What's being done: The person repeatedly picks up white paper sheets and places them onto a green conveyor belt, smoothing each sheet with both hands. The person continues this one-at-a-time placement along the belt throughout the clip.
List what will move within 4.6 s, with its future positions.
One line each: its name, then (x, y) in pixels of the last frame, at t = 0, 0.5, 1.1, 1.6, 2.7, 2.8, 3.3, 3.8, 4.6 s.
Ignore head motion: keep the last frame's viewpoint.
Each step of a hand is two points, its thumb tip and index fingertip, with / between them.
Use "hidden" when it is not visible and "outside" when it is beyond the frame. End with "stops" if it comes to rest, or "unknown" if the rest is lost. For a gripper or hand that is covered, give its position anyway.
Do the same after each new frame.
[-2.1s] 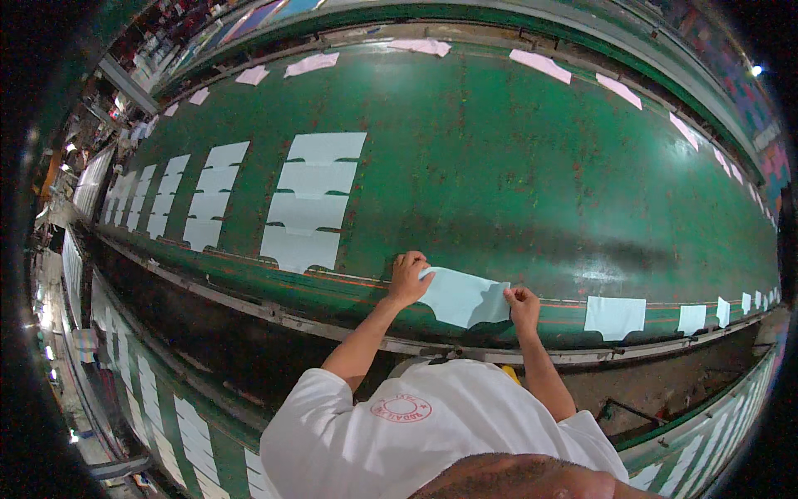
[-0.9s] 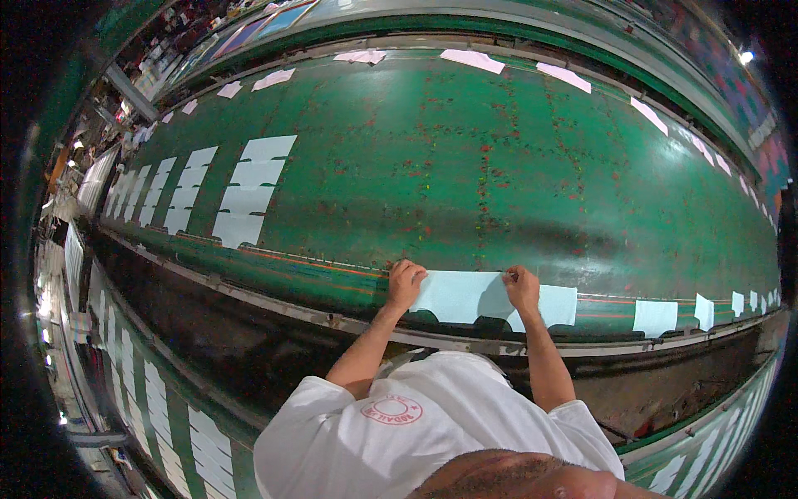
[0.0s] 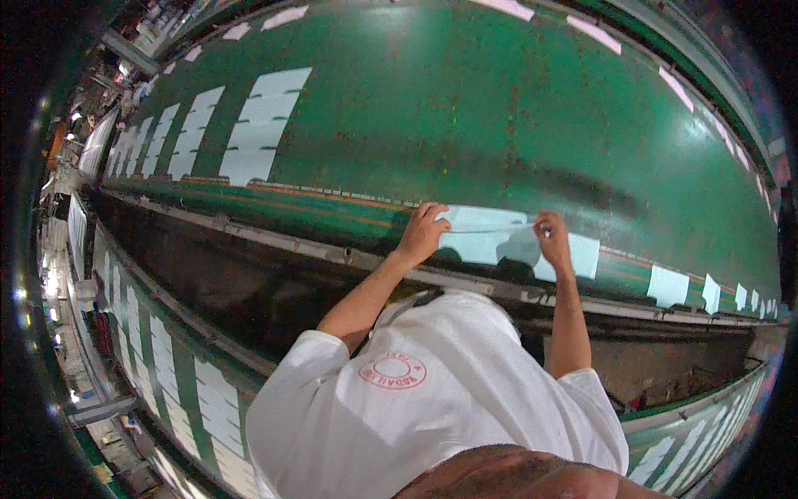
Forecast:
pale blue-white sheet: (486, 222) (437, 207) (370, 180) (375, 180) stops
pale blue-white sheet: (484, 247) (484, 247) (484, 247) (484, 247) (484, 247) (484, 247) (483, 244) (386, 179) (386, 145)
left hand: (443, 228)/(446, 227) (393, 188)/(395, 185) (341, 169)/(341, 164) (346, 174)/(347, 165) (464, 231)/(457, 196) (464, 232)/(456, 198) (487, 261)/(480, 230) (357, 158)/(350, 162) (355, 142)/(348, 131)
right hand: (535, 227)/(537, 222) (507, 197)/(506, 197) (435, 194)/(434, 177) (438, 196)/(439, 178) (525, 230)/(528, 224) (529, 229)/(531, 224) (487, 234)/(483, 226) (442, 205)/(435, 202) (445, 160)/(444, 148)

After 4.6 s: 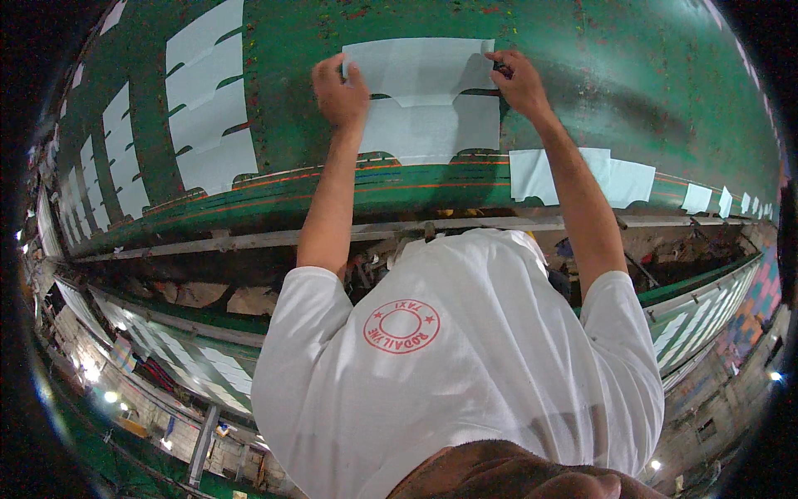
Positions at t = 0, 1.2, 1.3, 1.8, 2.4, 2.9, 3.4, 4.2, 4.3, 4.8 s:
pale blue-white sheet: (539, 175) (574, 180) (572, 182) (581, 191) (484, 102) (422, 20) stops
pale blue-white sheet: hidden hidden hidden (529, 141) (529, 141) (529, 141) (529, 141) (531, 146) (531, 143) (507, 105)
left hand: (360, 68)/(342, 55) (529, 180)/(524, 155) (523, 173)/(521, 156) (545, 169)/(546, 166) (405, 84)/(394, 79) (352, 23)/(343, 7) (357, 13)/outside (538, 119)/(535, 96) (528, 101)/(531, 86) (498, 42)/(494, 34)
right hand: (494, 71)/(488, 55) (573, 153)/(571, 142) (571, 154)/(569, 142) (570, 164)/(554, 164) (544, 101)/(533, 92) (488, 39)/(486, 11) (490, 40)/(493, 11) (585, 118)/(584, 107) (575, 119)/(572, 107) (525, 141)/(513, 141)

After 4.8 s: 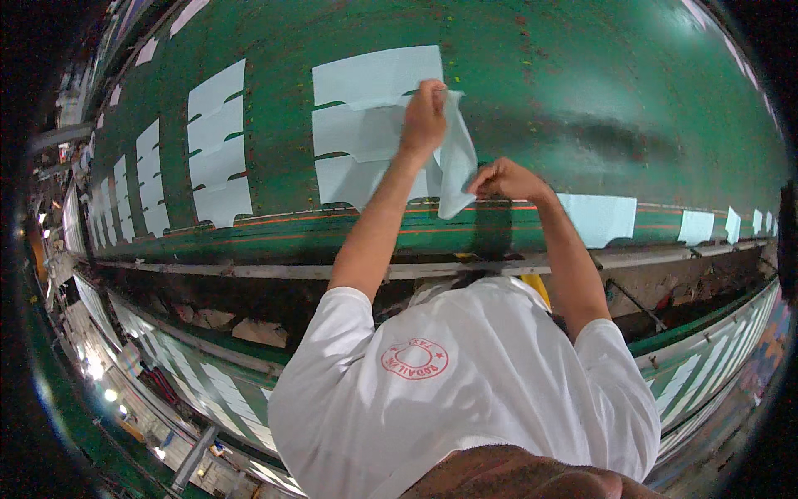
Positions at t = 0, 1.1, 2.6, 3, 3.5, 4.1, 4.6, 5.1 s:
pale blue-white sheet: (455, 153) (369, 44) (376, 30) stops
pale blue-white sheet: (601, 218) (601, 218) (601, 218) (587, 217) (605, 222) (637, 218) (674, 226) (669, 223)
left hand: (442, 94)/(439, 87) (321, 52)/(318, 45) (545, 217)/(547, 196) (542, 199)/(537, 186) (573, 229)/(570, 223) (602, 224)/(601, 210) (638, 217)/(639, 208) (637, 211)/(635, 204)
right hand: (483, 188)/(471, 189) (441, 41)/(441, 30) (606, 191)/(611, 177) (623, 201)/(626, 191) (613, 208)/(615, 188) (654, 196)/(652, 195) (691, 207)/(688, 210) (684, 198)/(683, 201)

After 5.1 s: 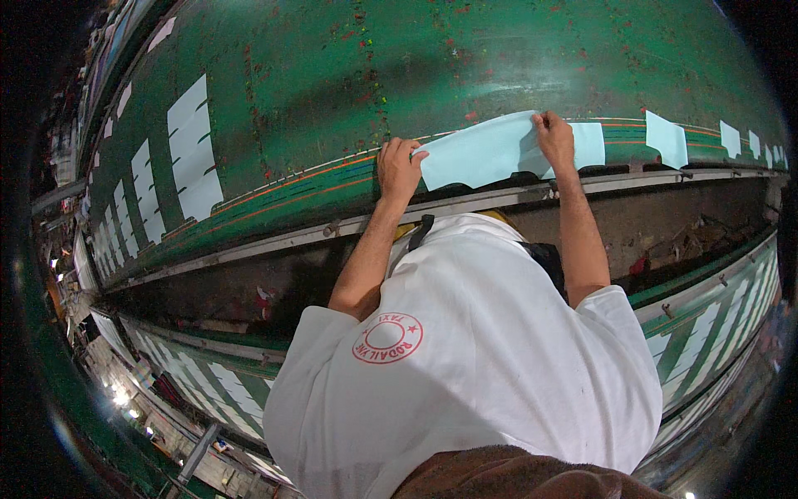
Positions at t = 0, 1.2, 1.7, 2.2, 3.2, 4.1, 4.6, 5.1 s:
pale blue-white sheet: (478, 152) (313, 151) (307, 148) (319, 143) stops
pale blue-white sheet: hidden (481, 149) (481, 149) (481, 149) (475, 152) (396, 168) (306, 171) (301, 130)
left hand: (425, 153)/(417, 147) (294, 155)/(287, 143) (294, 155)/(287, 140) (315, 144)/(290, 128) (425, 147)/(418, 144) (415, 169)/(411, 138) (334, 168)/(336, 151) (289, 136)/(289, 131)
right hand: (533, 116)/(541, 121) (394, 131)/(387, 115) (393, 131)/(383, 111) (389, 130)/(379, 110) (504, 156)/(501, 139) (412, 165)/(399, 145) (363, 137)/(350, 145) (369, 114)/(366, 110)

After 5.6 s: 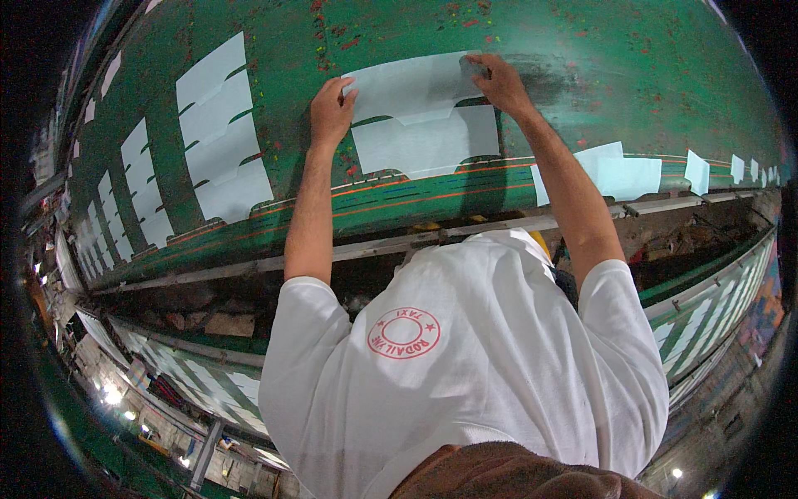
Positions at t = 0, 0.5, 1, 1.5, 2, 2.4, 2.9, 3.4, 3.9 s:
pale blue-white sheet: (411, 86) (434, 80) (428, 87) stops
pale blue-white sheet: (595, 166) (595, 166) (595, 166) (581, 187) (595, 189) (510, 111) (408, 44) (406, 35) (398, 35)
pale blue-white sheet: hidden hidden hidden hidden hidden (562, 175) (562, 175) (562, 175) (576, 164)
left hand: (357, 94)/(352, 81) (402, 81)/(366, 58) (553, 167)/(546, 129) (533, 169)/(534, 157) (564, 184)/(572, 180) (443, 102)/(437, 97) (348, 52)/(338, 40) (343, 45)/(330, 32) (478, 41)/(453, 12)
right hand: (472, 76)/(469, 58) (500, 91)/(496, 74) (569, 149)/(564, 139) (562, 158)/(559, 156) (601, 154)/(589, 157) (559, 97)/(546, 88) (469, 45)/(461, 23) (468, 45)/(462, 16) (587, 123)/(593, 117)

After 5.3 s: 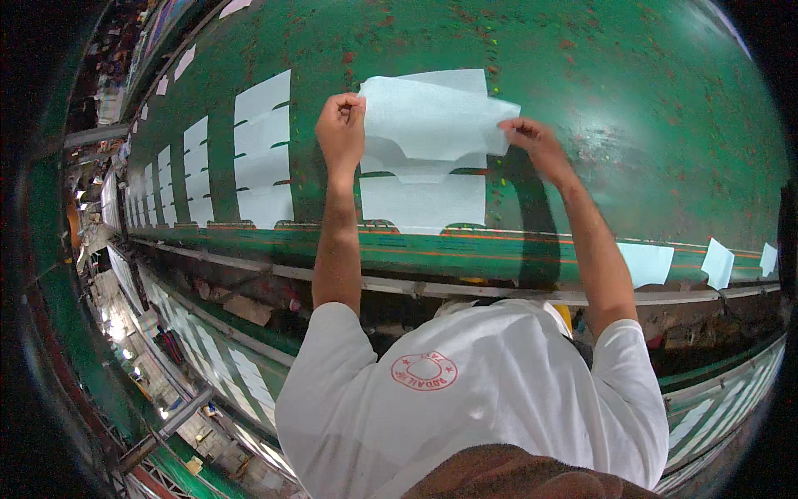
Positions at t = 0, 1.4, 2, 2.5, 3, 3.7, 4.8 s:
pale blue-white sheet: (434, 117) (416, 52) (425, 47) stops
pale blue-white sheet: (646, 263) (646, 263) (618, 257) (669, 259) (684, 259) (691, 266) (626, 214)
left hand: (364, 100)/(359, 95) (518, 69)/(491, 38) (577, 250)/(581, 235) (627, 253)/(624, 249) (655, 236)/(653, 229) (658, 264)/(660, 262) (576, 195)/(576, 179)
right hand: (508, 138)/(500, 129) (506, 119)/(508, 87) (661, 253)/(673, 255) (698, 244)/(698, 248) (710, 243)/(708, 244) (708, 249)/(709, 246) (659, 218)/(658, 196)

